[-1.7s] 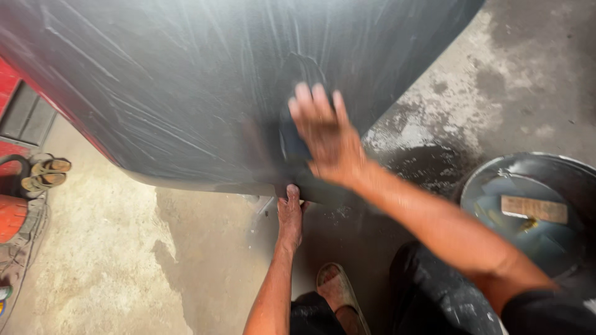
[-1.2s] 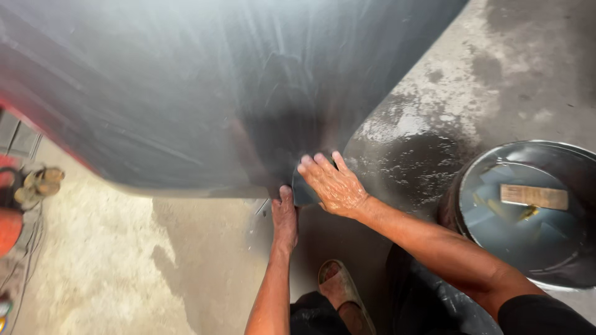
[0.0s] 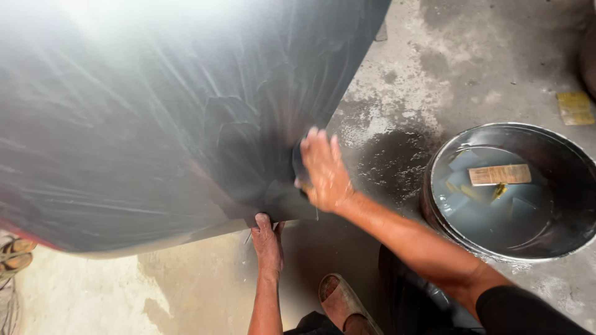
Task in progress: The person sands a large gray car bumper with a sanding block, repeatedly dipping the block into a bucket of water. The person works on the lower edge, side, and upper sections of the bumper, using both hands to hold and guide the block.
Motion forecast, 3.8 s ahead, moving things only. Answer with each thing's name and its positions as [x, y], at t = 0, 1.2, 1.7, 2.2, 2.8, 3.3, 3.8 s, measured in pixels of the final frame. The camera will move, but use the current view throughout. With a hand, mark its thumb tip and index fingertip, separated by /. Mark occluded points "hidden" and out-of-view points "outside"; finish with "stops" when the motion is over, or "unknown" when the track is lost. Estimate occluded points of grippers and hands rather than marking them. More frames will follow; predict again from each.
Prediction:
dark gray and yellow sanding block: [305, 163] [274, 185] [300, 152] [237, 121] [472, 153] [434, 119] [387, 77]
left hand: [260, 215]/[268, 205] [252, 209]/[277, 193] [246, 207]/[259, 200] [249, 204]/[248, 193] [258, 206]/[261, 204] [299, 244]/[289, 238] [297, 148]/[262, 117]
right hand: [293, 160]/[304, 113] [286, 187]/[251, 175] [305, 170]/[283, 139] [248, 148]/[219, 111] [466, 158]/[466, 156] [467, 184]/[475, 184] [392, 64]/[389, 72]

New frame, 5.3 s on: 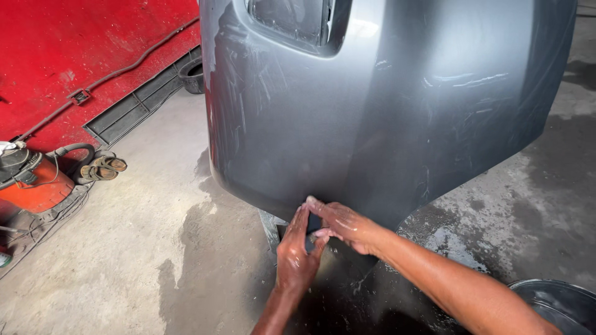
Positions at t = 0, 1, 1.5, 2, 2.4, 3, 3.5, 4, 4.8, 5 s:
dark gray and yellow sanding block: [315, 226] hidden hidden [239, 52] [244, 51] [223, 20] [269, 66] [352, 18] [338, 7] outside
right hand: [309, 201]/[311, 224] [350, 77]/[363, 19] [345, 77]/[367, 14] unknown

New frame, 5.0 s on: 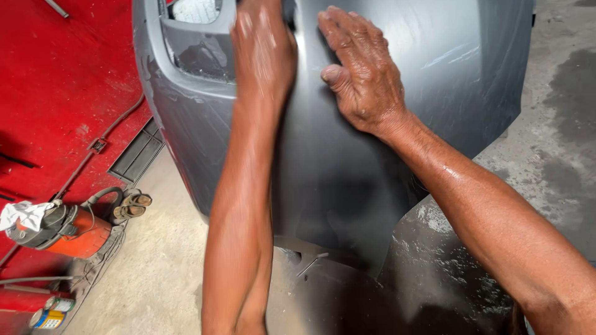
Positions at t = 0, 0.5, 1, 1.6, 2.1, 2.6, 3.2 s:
dark gray and yellow sanding block: [282, 11] [290, 46] [177, 75] [219, 65] [258, 56] [248, 26] [217, 26]
left hand: [277, 38]/[282, 9] [282, 57]/outside [201, 101]/[173, 52] [249, 52]/[240, 32] [253, 58]/[219, 16] [243, 52]/outside [207, 46]/[206, 20]
right hand: [320, 69]/[324, 19] [323, 66]/[326, 26] [327, 64]/[330, 27] [338, 61]/[339, 26] [335, 57]/[338, 21] [318, 71]/[324, 30] [332, 61]/[333, 31]

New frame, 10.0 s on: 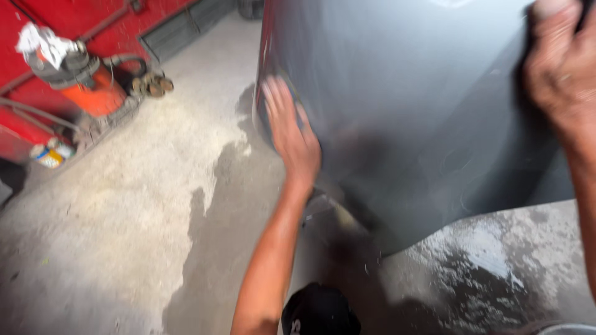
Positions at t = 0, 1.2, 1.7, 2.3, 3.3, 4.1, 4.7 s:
dark gray and yellow sanding block: [287, 102] outside [316, 177] outside hidden [405, 18] [356, 92]
left hand: [292, 103]/[276, 79] outside [319, 195]/[323, 164] outside/[482, 300] [354, 256]/[362, 235] [360, 17]/[296, 13] [302, 104]/[301, 96]

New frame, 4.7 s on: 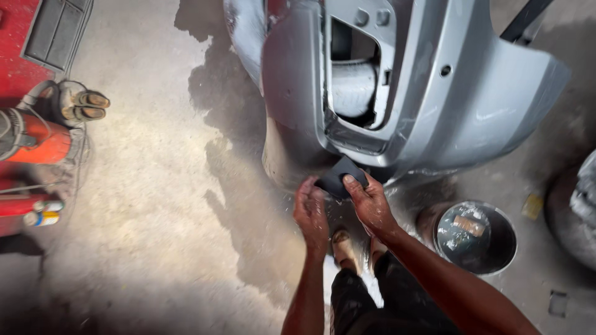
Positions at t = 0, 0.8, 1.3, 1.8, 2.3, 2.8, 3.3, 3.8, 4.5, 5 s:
dark gray and yellow sanding block: [342, 178] [407, 176] [423, 146] [435, 81] [453, 0] outside outside outside [451, 29] [460, 27]
left hand: [314, 190]/[306, 176] [330, 120]/[337, 101] [349, 84]/[343, 45] [347, 87]/[338, 48] [344, 90]/[335, 51] [345, 91]/[337, 53] [347, 89]/[339, 52] [345, 97]/[338, 63] [346, 103]/[338, 70] [342, 105]/[335, 71]
right hand: [352, 178]/[342, 176] [402, 170]/[417, 175] [408, 143]/[430, 151] [424, 80]/[442, 82] outside outside outside outside [439, 31]/[450, 20] [433, 24]/[455, 31]

